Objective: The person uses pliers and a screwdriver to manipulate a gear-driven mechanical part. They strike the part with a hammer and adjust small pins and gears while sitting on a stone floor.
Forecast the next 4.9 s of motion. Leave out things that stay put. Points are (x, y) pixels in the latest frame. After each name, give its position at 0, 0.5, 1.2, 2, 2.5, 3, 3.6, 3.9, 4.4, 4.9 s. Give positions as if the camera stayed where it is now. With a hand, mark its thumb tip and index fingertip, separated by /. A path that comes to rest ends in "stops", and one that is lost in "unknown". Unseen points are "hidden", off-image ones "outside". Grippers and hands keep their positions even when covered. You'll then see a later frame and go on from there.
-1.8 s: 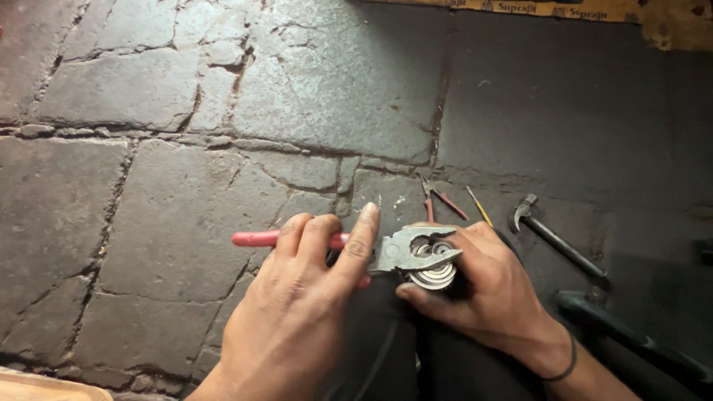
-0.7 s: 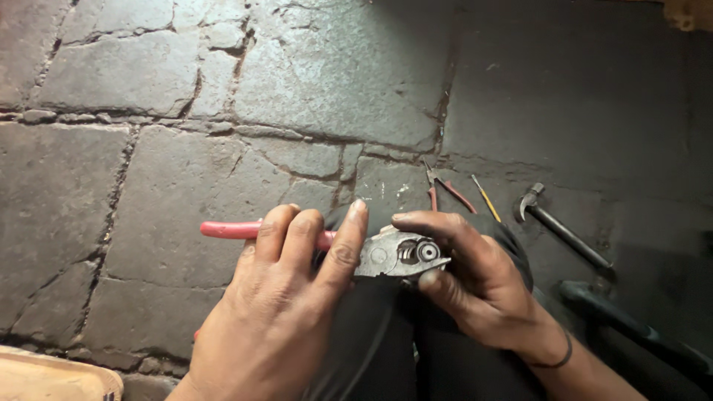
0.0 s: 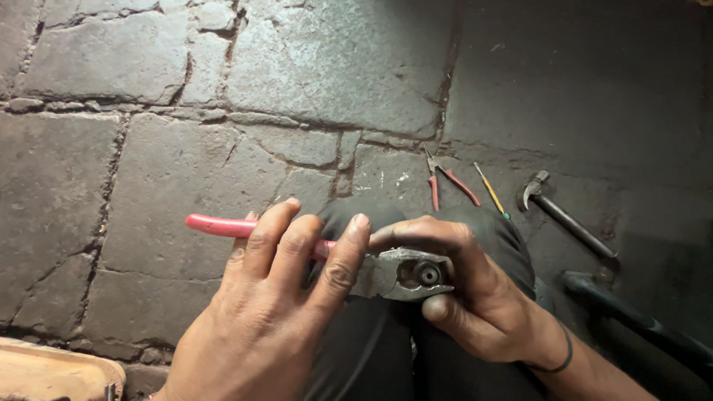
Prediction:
large red-handled combination pliers: (369, 273) (363, 258) (318, 258) (335, 258) (365, 262) (372, 254) (368, 251) (363, 252) (365, 267) (361, 220)
metal gear and shaft assembly: (427, 275) (428, 258) (418, 260) (429, 262) (425, 258) (428, 257) (423, 251) (421, 253) (419, 288) (427, 231)
left hand: (320, 303)/(357, 218) (324, 294)/(340, 208) (288, 311)/(300, 216) (301, 301)/(318, 218) (331, 293)/(354, 214) (323, 289)/(357, 204) (339, 272)/(325, 180) (340, 276)/(305, 187) (339, 276)/(317, 196) (370, 297)/(338, 243)
right hand: (433, 312)/(402, 230) (391, 287)/(421, 226) (401, 290)/(404, 219) (409, 284)/(422, 249) (404, 280)/(419, 238) (435, 311)/(409, 213) (442, 253)/(414, 212) (440, 261)/(408, 217) (448, 269)/(404, 234) (469, 180)/(413, 166)

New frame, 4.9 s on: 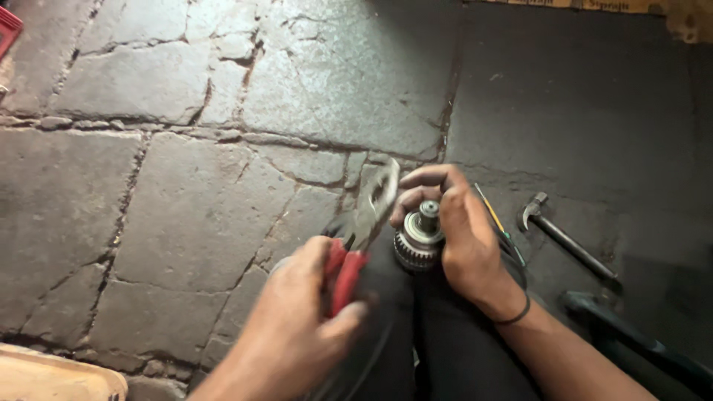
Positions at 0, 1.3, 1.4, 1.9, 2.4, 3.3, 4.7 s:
large red-handled combination pliers: (362, 228) (358, 242) (358, 242) (360, 246) (360, 253) (372, 254) (371, 256)
metal gear and shaft assembly: (420, 237) (418, 244) (414, 246) (412, 247) (409, 251) stops
left hand: (369, 298)/(340, 249) (327, 272)/(309, 187) (330, 272)/(311, 186) (336, 271)/(311, 193) (341, 274)/(309, 197) (337, 269)/(314, 200) (359, 275)/(331, 254)
right hand: (454, 191)/(408, 181) (391, 283)/(394, 208) (388, 284)/(395, 201) (416, 274)/(398, 210) (435, 243)/(395, 217) (440, 240)/(406, 222) (429, 243)/(400, 226)

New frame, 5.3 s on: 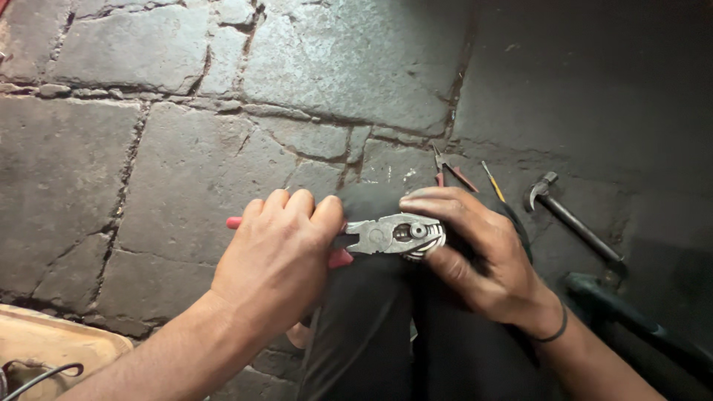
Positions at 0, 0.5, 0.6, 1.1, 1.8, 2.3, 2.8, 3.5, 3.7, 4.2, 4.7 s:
large red-handled combination pliers: (365, 236) (365, 230) (366, 227) (363, 222) (362, 225) (367, 224) (364, 220) (366, 219) stops
yellow screwdriver with green handle: (500, 196) (500, 196) (500, 196) (531, 178) (549, 365) (544, 346) (549, 341) (531, 367) (459, 391) (538, 351) (537, 343)
left hand: (350, 254)/(325, 228) (350, 250)/(328, 222) (351, 248)/(327, 220) (343, 240)/(325, 218) (338, 232)/(332, 196) (346, 236)/(333, 198) (341, 229)/(330, 198) (343, 229)/(332, 198) (348, 234)/(334, 201) (348, 248)/(334, 218) (348, 245)/(335, 217)
right hand: (424, 252)/(406, 202) (503, 219)/(521, 203) (501, 250)/(511, 232) (521, 224)/(514, 212) (627, 359)/(608, 295) (639, 368)/(600, 325) (639, 386)/(610, 338) (597, 381)/(580, 323) (535, 400)/(501, 344) (606, 380)/(590, 323) (623, 374)/(594, 322)

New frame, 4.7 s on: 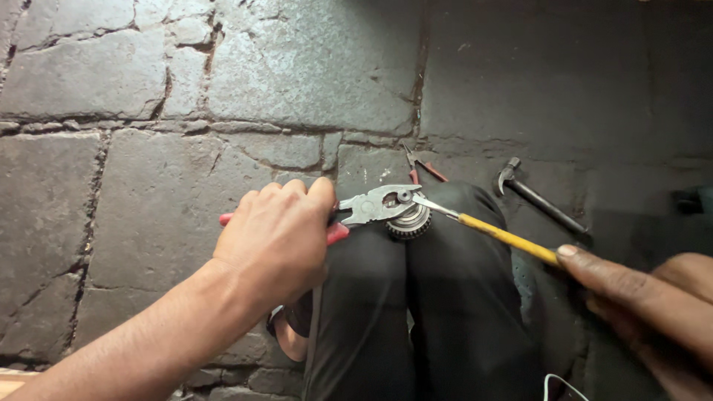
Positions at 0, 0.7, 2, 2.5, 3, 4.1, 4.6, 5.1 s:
yellow screwdriver with green handle: (528, 246) (527, 256) (525, 261) (529, 250) (528, 218) (417, 169) (410, 163) (427, 158)
right hand: (609, 316)/(575, 270) (592, 310)/(569, 263) (574, 308)/(557, 267) (599, 316)/(572, 265) (561, 268)/(555, 227) (395, 242)/(400, 193) (404, 228)/(397, 201) (406, 218)/(404, 187)

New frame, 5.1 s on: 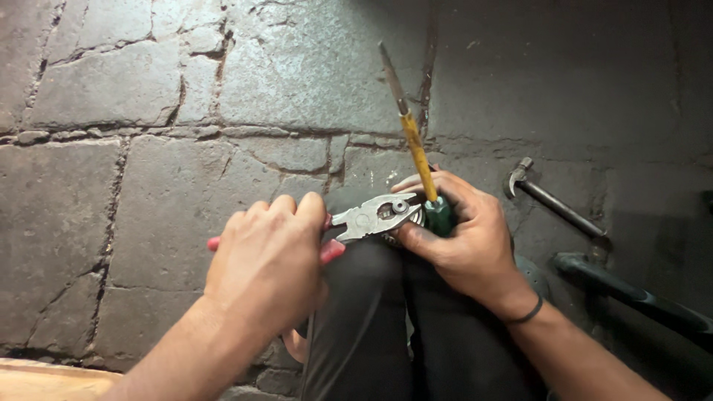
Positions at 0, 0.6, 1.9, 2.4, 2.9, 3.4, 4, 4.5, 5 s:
large red-handled combination pliers: (351, 224) (344, 221) (341, 213) (343, 224) (346, 234) (339, 223) (352, 238) (359, 245) (358, 245)
yellow screwdriver with green handle: (422, 166) (400, 167) (404, 173) (412, 179) (410, 178) (402, 173) (423, 176) stops
left hand: (335, 250)/(315, 224) (330, 241)/(313, 220) (317, 226)/(310, 203) (324, 244)/(311, 221) (332, 264)/(313, 242) (317, 242)/(310, 213) (337, 268)/(316, 243) (352, 278)/(323, 252) (352, 286)/(319, 262)
right hand: (401, 228)/(398, 196) (407, 264)/(390, 184) (396, 261)/(392, 199) (383, 252)/(406, 188) (383, 248)/(412, 185) (385, 251)/(407, 194) (384, 243)/(424, 195) (387, 238)/(427, 194) (388, 238)/(428, 195)

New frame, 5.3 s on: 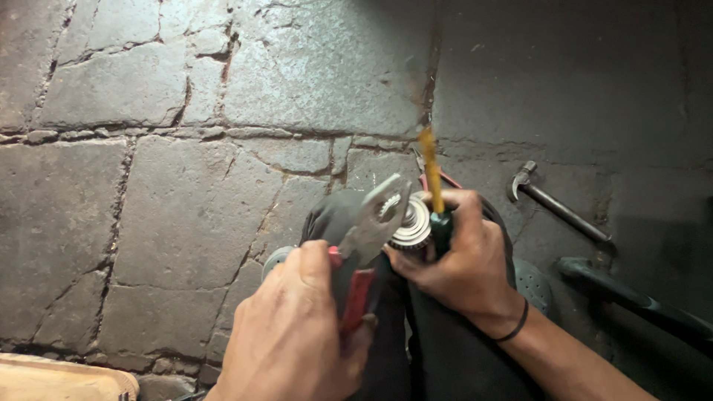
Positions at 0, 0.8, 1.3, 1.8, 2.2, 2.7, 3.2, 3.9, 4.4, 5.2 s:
large red-handled combination pliers: (356, 244) (342, 240) (337, 185) (391, 172) (387, 178) (343, 247) (260, 255) (335, 257) (348, 252) (349, 251)
metal gear and shaft assembly: (409, 225) (395, 236) (401, 226) (413, 226) (410, 225) (398, 247) stops
yellow screwdriver with green handle: (432, 176) (406, 191) (418, 172) (433, 172) (446, 161) (415, 180) (427, 181) (428, 176) (426, 178) (438, 169)
left hand: (361, 313)/(322, 256) (337, 300)/(323, 268) (386, 221)/(369, 206) (415, 219)/(406, 205) (416, 226)/(406, 204) (349, 283)/(328, 240) (302, 322)/(308, 289) (311, 292)/(299, 220) (331, 278)/(308, 216) (327, 265)/(311, 236)
right hand: (388, 243)/(432, 197) (380, 261)/(416, 208) (387, 254)/(425, 198) (404, 256)/(431, 205) (426, 246)/(432, 203) (409, 256)/(412, 224) (410, 253)/(418, 223) (409, 248)/(418, 220) (410, 248)/(416, 219) (425, 241)/(426, 213)

